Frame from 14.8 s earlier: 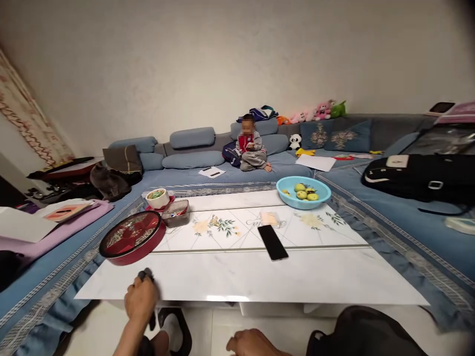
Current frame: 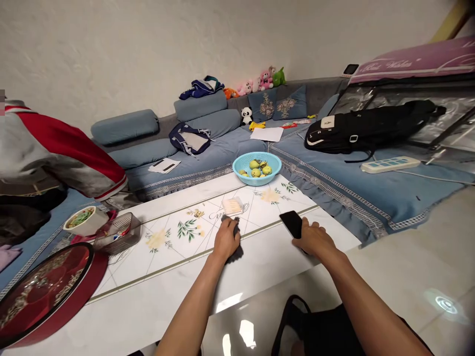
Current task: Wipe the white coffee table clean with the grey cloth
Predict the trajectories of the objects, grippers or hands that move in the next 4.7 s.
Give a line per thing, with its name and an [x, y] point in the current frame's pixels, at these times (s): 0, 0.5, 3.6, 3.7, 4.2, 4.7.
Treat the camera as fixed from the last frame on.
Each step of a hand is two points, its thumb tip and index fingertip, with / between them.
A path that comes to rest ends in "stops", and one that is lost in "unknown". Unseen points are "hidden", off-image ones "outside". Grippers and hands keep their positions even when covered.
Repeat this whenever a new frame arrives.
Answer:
grey cloth: [235, 242] [248, 246] [188, 294] [220, 295] [178, 271] [182, 222]
left hand: [236, 236]/[239, 225] [250, 244]/[255, 231] [185, 283]/[184, 268] [220, 287]/[220, 267] [177, 259]/[176, 249] [181, 213]/[181, 207]
right hand: [296, 240]/[306, 220] [298, 240]/[305, 218] [273, 222]/[277, 209] [263, 227]/[263, 217] [239, 257]/[251, 267] [238, 273]/[245, 279]

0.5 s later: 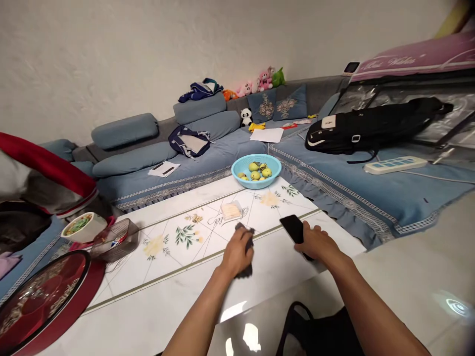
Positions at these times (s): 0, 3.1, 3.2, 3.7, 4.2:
grey cloth: [246, 252] [185, 303] [217, 305] [176, 278] [180, 227]
left hand: [248, 250]/[254, 236] [182, 291]/[181, 275] [218, 296]/[218, 275] [174, 267]/[173, 256] [179, 217]/[179, 211]
right hand: [299, 245]/[306, 222] [272, 227]/[276, 213] [261, 232]/[262, 222] [237, 264]/[249, 275] [236, 281]/[244, 288]

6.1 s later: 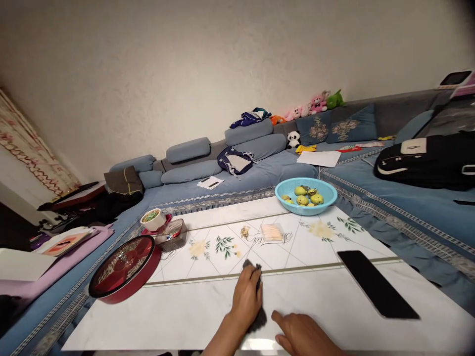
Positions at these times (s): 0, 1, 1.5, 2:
grey cloth: [255, 294] [297, 292] [284, 298] hidden
left hand: [258, 284]/[264, 271] [301, 281]/[305, 270] [291, 300]/[295, 285] unknown
right hand: [285, 335]/[274, 324] outside outside [261, 351]/outside

